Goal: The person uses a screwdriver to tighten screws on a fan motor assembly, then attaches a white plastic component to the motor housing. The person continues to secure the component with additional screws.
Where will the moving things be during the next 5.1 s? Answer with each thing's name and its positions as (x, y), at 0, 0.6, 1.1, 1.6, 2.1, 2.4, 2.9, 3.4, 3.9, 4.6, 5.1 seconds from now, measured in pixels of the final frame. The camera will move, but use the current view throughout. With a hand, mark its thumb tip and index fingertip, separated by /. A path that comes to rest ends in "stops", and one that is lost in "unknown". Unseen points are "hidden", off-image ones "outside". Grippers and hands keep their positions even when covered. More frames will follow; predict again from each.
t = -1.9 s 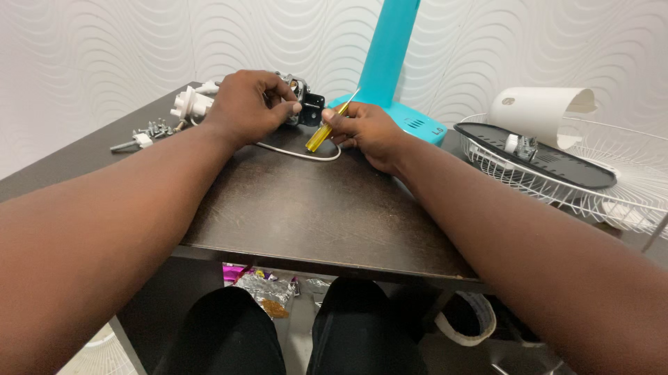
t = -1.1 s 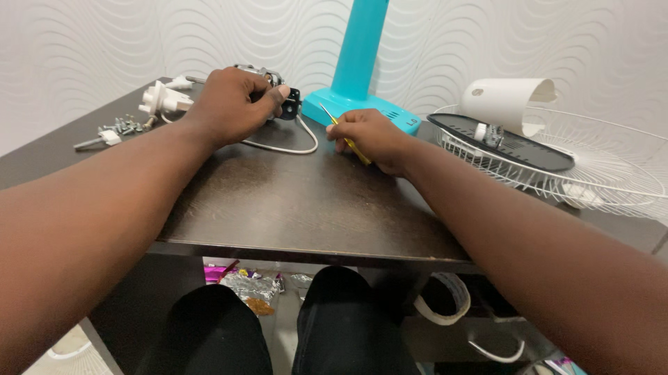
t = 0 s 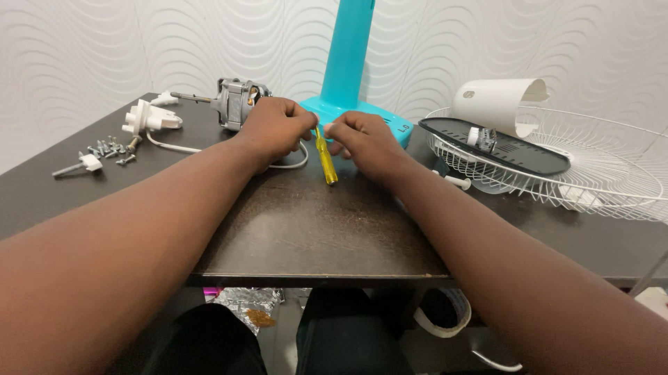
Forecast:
yellow-handled screwdriver: (323, 151) (318, 153) (305, 151) (281, 129) (242, 135) (245, 141) (240, 142) stops
round white plastic gear: hidden hidden hidden hidden hidden (328, 141) (325, 157) (325, 157) (325, 157) (325, 157) hidden
dark gearbox cover with white knob: (447, 178) (434, 167) (421, 155) (418, 159) (387, 159) (370, 160) (344, 160) (344, 156) (345, 154) stops
left hand: (315, 119)/(309, 130) (310, 126)/(306, 134) (293, 119)/(289, 133) (273, 97)/(270, 115) (242, 89)/(225, 113) (235, 96)/(221, 116) (236, 109)/(221, 126) (230, 122)/(219, 131) (229, 80)/(199, 75) (257, 123)/(231, 69) (261, 134)/(242, 68)
right hand: (326, 128)/(329, 138) (383, 150)/(399, 144) (335, 130)/(347, 142) (347, 96)/(357, 113) (364, 147)/(390, 145) (327, 141)/(346, 145) (340, 129)/(348, 128) (339, 142)/(345, 129) (314, 161)/(326, 142) (292, 114)/(300, 91) (282, 116)/(290, 108)

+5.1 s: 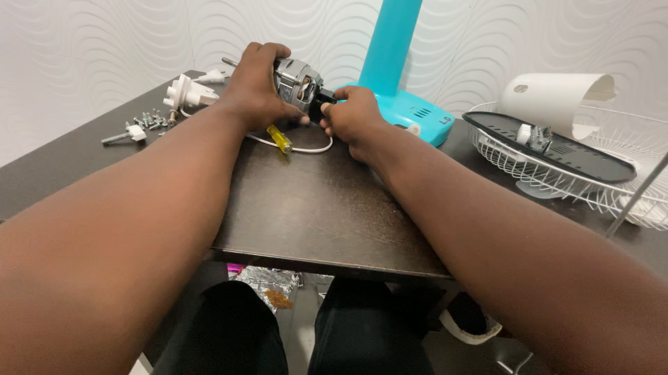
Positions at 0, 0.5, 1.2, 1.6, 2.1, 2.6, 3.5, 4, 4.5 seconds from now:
round white plastic gear: hidden hidden hidden hidden (332, 90) (323, 96) (328, 90) (308, 82) (305, 81)
left hand: (300, 122)/(286, 54) (301, 124)/(276, 51) (301, 116)/(268, 61) (299, 118)/(263, 59) (295, 120)/(257, 66) (291, 124)/(257, 71) stops
right hand: (322, 104)/(329, 96) (309, 89)/(326, 79) (316, 97)/(329, 75) (372, 130)/(371, 122) (332, 87)/(333, 67) (330, 94)/(326, 60) (322, 98)/(321, 83) (308, 91)/(310, 78) (307, 92)/(313, 83)

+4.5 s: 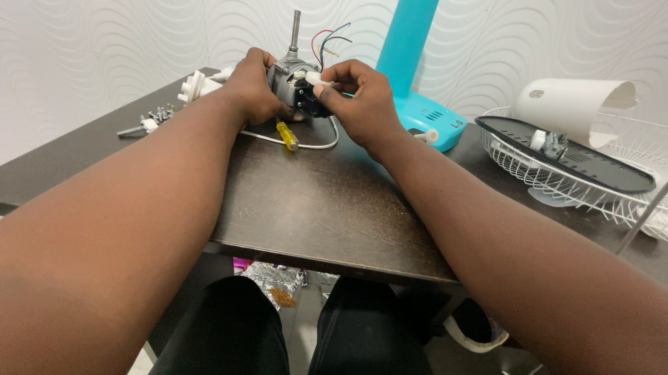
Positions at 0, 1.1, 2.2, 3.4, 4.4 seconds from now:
left hand: (299, 120)/(271, 68) (293, 116)/(267, 61) (269, 83)/(261, 58) (139, 93)/(137, 89) (132, 90)/(138, 89)
right hand: (317, 90)/(323, 81) (315, 103)/(328, 72) (316, 88)/(342, 48) (230, 152)/(226, 141) (177, 107)/(177, 105)

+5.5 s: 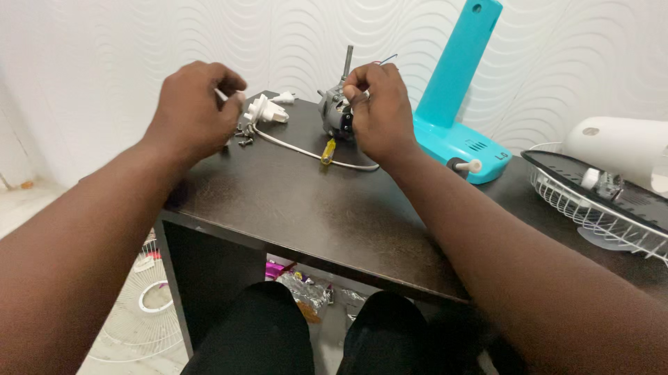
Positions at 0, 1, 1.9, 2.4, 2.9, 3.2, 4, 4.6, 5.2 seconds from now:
small metal screw: hidden (356, 84) (354, 98) (355, 99) hidden hidden hidden hidden hidden
left hand: (238, 99)/(236, 92) (349, 84)/(351, 83) (356, 116)/(346, 98) (355, 115)/(348, 101) stops
right hand: (349, 89)/(351, 86) (355, 87)/(361, 87) (359, 101)/(357, 94) (360, 106)/(359, 101) (359, 104)/(358, 101) (361, 104)/(362, 103) stops

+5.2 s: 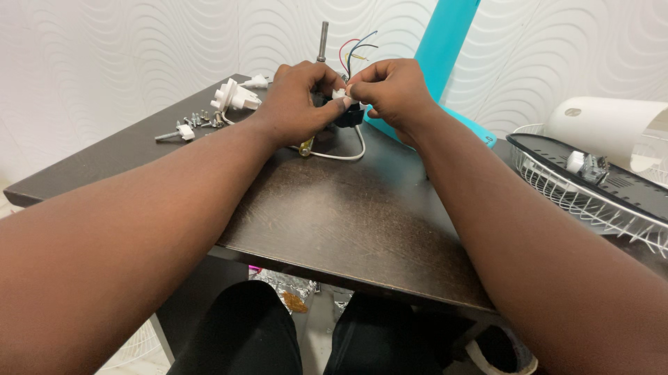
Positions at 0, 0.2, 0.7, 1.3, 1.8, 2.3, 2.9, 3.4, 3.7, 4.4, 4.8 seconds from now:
left hand: (345, 106)/(337, 91) (346, 106)/(337, 91) (344, 104)/(333, 92) (344, 104)/(334, 90) (342, 104)/(332, 90) (341, 103)/(331, 90) (341, 102)/(330, 90) (341, 102)/(330, 88) (341, 102)/(330, 90) (314, 87)/(299, 89) (315, 133)/(295, 136)
right hand: (351, 92)/(353, 90) (353, 93)/(354, 93) (351, 91)/(347, 89) (348, 93)/(351, 91) (346, 91)/(352, 89) (348, 91)/(348, 90) (345, 94)/(342, 88) (343, 90)/(347, 93) (345, 89)/(346, 91) (361, 77)/(358, 77) (366, 76)/(363, 73)

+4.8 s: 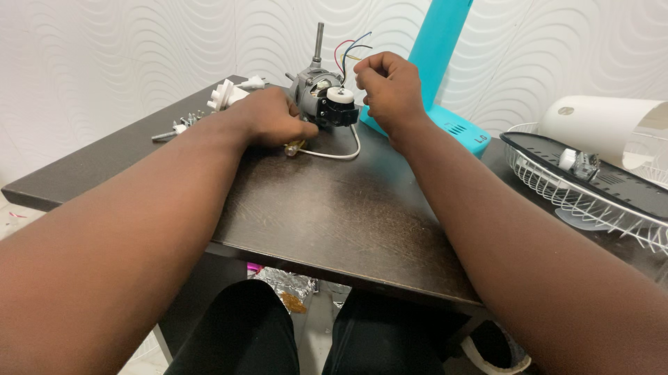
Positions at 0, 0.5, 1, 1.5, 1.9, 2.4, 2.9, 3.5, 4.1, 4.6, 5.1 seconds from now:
yellow-handled screwdriver: (296, 143) (299, 106) (313, 99) (331, 82) (384, 45) (368, 45) (360, 46) stops
left hand: (310, 134)/(290, 137) (300, 96)/(297, 111) (314, 88)/(299, 105) (316, 70)/(314, 87) (324, 110)/(318, 89) (319, 112)/(314, 91) stops
right hand: (361, 77)/(358, 75) (353, 84)/(347, 72) (341, 95)/(350, 71) (338, 85)/(330, 68) (368, 46)/(369, 47) (358, 49)/(356, 39) (350, 51)/(348, 41) (334, 67)/(366, 35) (334, 70)/outside (348, 45)/outside (355, 36)/outside

